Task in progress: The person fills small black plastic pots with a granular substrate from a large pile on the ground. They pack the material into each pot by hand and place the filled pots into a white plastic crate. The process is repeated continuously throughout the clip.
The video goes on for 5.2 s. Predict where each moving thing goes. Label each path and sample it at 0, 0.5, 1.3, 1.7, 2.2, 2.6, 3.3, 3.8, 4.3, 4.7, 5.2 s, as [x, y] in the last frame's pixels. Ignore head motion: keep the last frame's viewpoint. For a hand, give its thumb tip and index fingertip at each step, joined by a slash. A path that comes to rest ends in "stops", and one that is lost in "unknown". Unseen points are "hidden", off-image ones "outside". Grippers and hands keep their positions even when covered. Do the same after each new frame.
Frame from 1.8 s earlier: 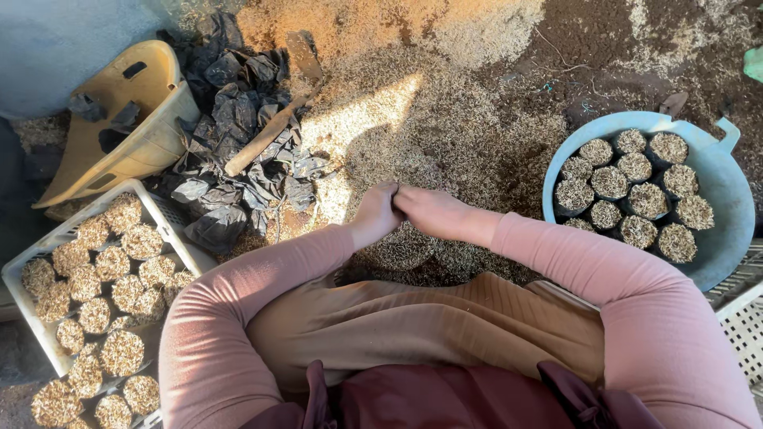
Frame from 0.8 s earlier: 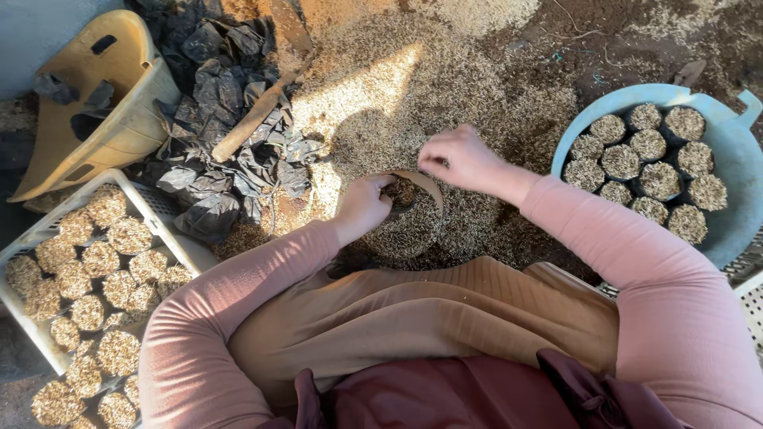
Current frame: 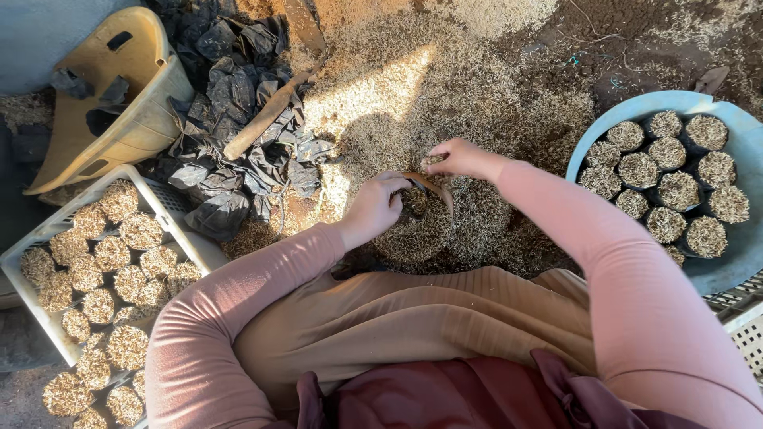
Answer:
left hand: [396, 198]/[409, 186] [397, 199]/[408, 181] [393, 200]/[403, 180] [394, 202]/[406, 179] [396, 204]/[412, 183] [400, 204]/[410, 189] [392, 225]/[404, 215] [390, 225]/[397, 219] stops
right hand: [426, 171]/[428, 154] [417, 184]/[411, 166] [409, 225]/[409, 215] [445, 177]/[435, 162] [421, 215]/[407, 211] [427, 155]/[426, 143] [415, 185]/[405, 166] [417, 219]/[412, 217] [399, 167]/[398, 142] [421, 181]/[408, 170] [421, 220]/[411, 217]

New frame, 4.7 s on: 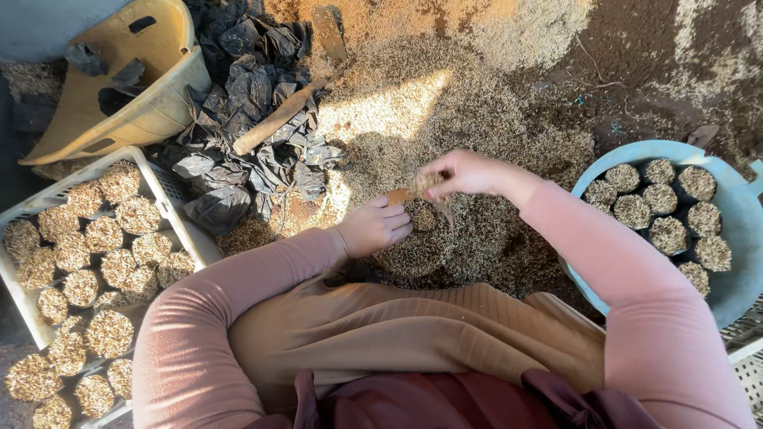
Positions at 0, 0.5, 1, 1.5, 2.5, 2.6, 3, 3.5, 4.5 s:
right hand: [431, 194]/[419, 181] [427, 232]/[418, 228] [424, 231]/[416, 222] [425, 237]/[414, 232] [420, 208]/[408, 199] [420, 222]/[412, 214] [425, 229]/[415, 219] [422, 228]/[416, 224] [425, 210]/[416, 207]

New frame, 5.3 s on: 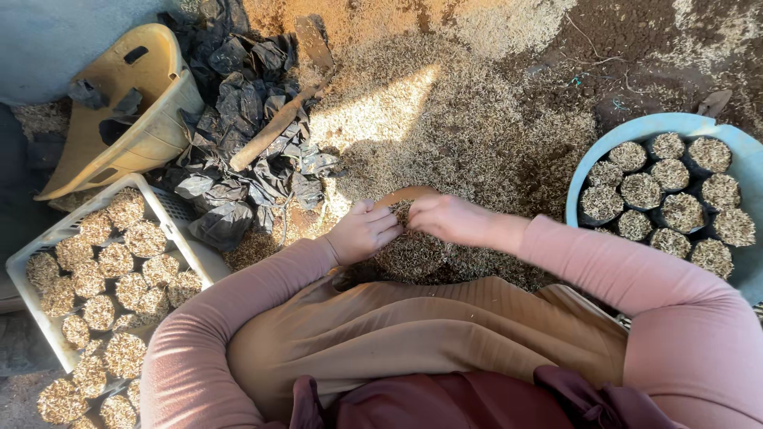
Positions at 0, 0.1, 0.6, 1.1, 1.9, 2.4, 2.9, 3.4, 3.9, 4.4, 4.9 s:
left hand: [385, 239]/[397, 229] [385, 239]/[399, 230] [385, 240]/[400, 226] [387, 241]/[398, 231] [387, 240]/[398, 235] [388, 244]/[397, 237] [390, 242]/[400, 236] [388, 240]/[397, 233] [389, 235]/[400, 229] [391, 238]/[399, 227] [394, 217]/[398, 201]
right hand: [424, 228]/[411, 223] [418, 222]/[409, 214] [425, 216]/[418, 205] [426, 235]/[413, 228] [423, 225]/[405, 219] [428, 236]/[412, 230] [433, 235]/[411, 233] [427, 180]/[424, 178] [420, 220]/[410, 212] [419, 224]/[414, 223] [407, 216]/[399, 197]

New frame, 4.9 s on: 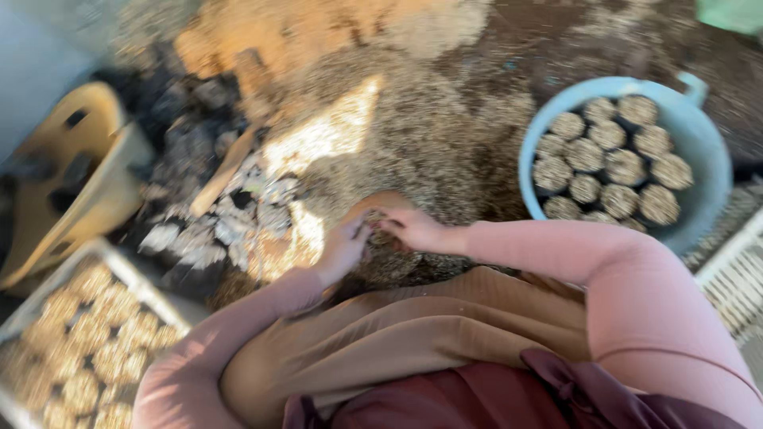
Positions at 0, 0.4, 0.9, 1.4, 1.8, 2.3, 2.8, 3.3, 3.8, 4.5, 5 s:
small black plastic pot: [377, 226] [453, 203] outside [706, 189] [699, 192] [704, 193] hidden hidden hidden hidden [657, 189]
small black plastic pot: hidden hidden hidden hidden hidden hidden hidden hidden hidden [208, 245] [317, 102]
left hand: [368, 228]/[370, 212] [418, 204]/[420, 196] [418, 271]/[411, 250] [409, 284]/[401, 254] [396, 279]/[386, 252] [395, 272]/[377, 257] [297, 208]/[275, 206] [216, 276]/[215, 277] [248, 304]/[238, 294] [204, 239]/[201, 238] [309, 95]/[305, 90]
right hand: [380, 225]/[370, 209] [456, 191]/[448, 194] outside/[755, 163] [708, 194]/[703, 191] [695, 197]/[687, 199] [700, 195]/[704, 200] [507, 170]/[520, 150] [469, 175]/[476, 162] [448, 181]/[454, 172] [415, 203]/[418, 188] [331, 128]/[329, 103]

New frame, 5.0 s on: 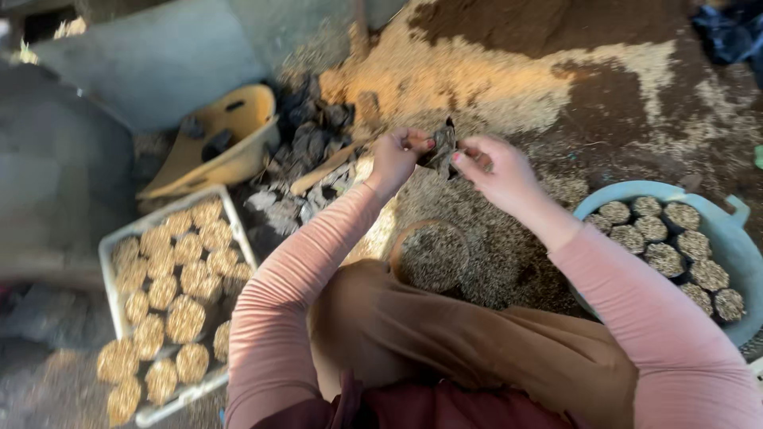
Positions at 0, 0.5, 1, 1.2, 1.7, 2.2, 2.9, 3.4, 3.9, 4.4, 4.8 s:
small black plastic pot: [441, 148] [464, 153] [472, 172] [467, 173] [471, 186] [435, 175] [416, 188] [436, 229] [433, 224] [439, 235] [442, 237]
left hand: [430, 143]/[427, 139] [473, 163]/[454, 139] [458, 182]/[456, 169] [444, 179]/[444, 172] [453, 184]/[462, 171] [416, 181]/[430, 162] [399, 192]/[408, 180] [426, 229]/[429, 218] [432, 235]/[432, 233] [426, 237]/[432, 230] [427, 231]/[440, 229]
right hand: [457, 165]/[458, 148] [475, 164]/[478, 159] [470, 188]/[481, 169] [490, 182]/[492, 174] [485, 182]/[488, 173] [454, 176]/[457, 165] [408, 229]/[410, 224] [434, 189]/[428, 186] [441, 239]/[436, 226] [460, 196]/[449, 203] [405, 210]/[411, 188]

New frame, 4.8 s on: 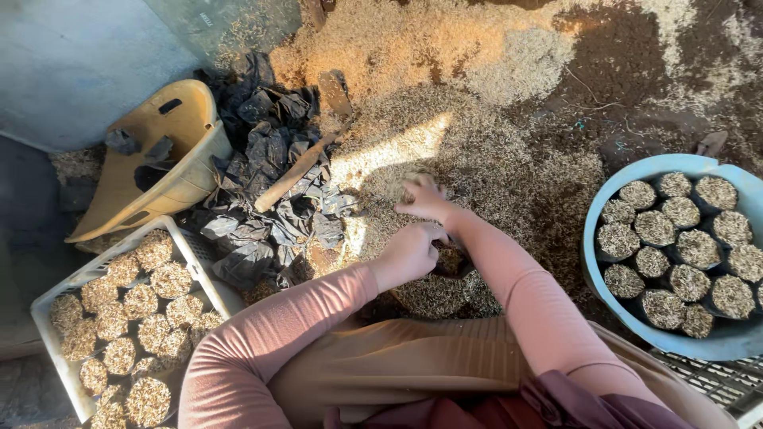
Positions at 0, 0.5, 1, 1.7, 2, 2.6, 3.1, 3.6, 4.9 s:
small black plastic pot: [447, 254] [443, 258] [433, 247] [437, 256] [442, 259] [439, 253] [422, 253] [425, 254] [437, 260]
left hand: [428, 248]/[443, 243] [432, 254]/[446, 236] [426, 252]/[432, 237] [417, 260]/[433, 235] [420, 255]/[436, 245] [418, 261]/[427, 241] [417, 259]/[427, 248] [423, 260]/[437, 236] [424, 265]/[415, 276]
right hand: [397, 209]/[402, 180] [446, 217]/[442, 196] [454, 258]/[440, 233] [488, 223]/[478, 222] [463, 226]/[487, 214] [441, 237]/[442, 209] [432, 266]/[426, 261] [432, 269]/[428, 260] [446, 242]/[435, 229]

